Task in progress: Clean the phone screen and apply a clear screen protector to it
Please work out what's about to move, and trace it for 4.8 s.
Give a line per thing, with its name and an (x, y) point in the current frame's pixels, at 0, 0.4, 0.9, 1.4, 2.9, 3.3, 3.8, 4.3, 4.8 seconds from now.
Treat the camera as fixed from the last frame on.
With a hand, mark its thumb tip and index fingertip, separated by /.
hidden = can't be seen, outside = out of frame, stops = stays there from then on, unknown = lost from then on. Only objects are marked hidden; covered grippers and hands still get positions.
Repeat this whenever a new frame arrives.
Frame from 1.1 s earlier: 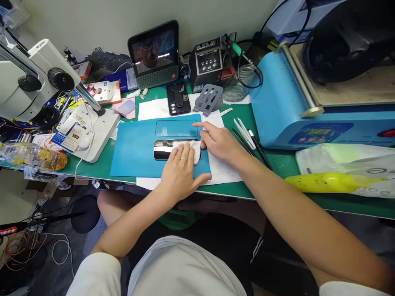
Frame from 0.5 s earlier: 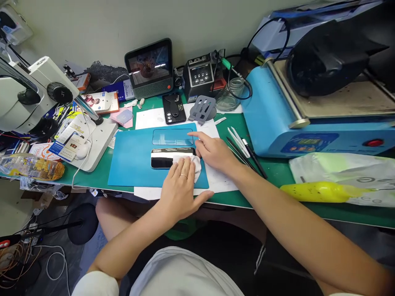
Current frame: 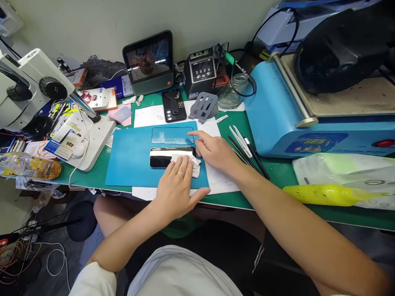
white cleaning wipe: (189, 164) (187, 167) (165, 162) (168, 159) (189, 158) (130, 153) (131, 158) (132, 161) (142, 166)
left hand: (211, 189)/(193, 161) (204, 192)/(188, 163) (180, 179)/(169, 158) (185, 176)/(172, 155) (191, 171)/(202, 166) (129, 156)/(132, 152) (138, 161)/(135, 152) (139, 158)/(140, 151) (154, 166)/(147, 134)
right hand: (197, 140)/(187, 135) (198, 141)/(186, 136) (197, 141)/(186, 136) (197, 141)/(186, 137) (198, 136)/(193, 132) (178, 141)/(178, 121) (173, 145)/(168, 123) (172, 144)/(166, 124) (181, 150)/(175, 131)

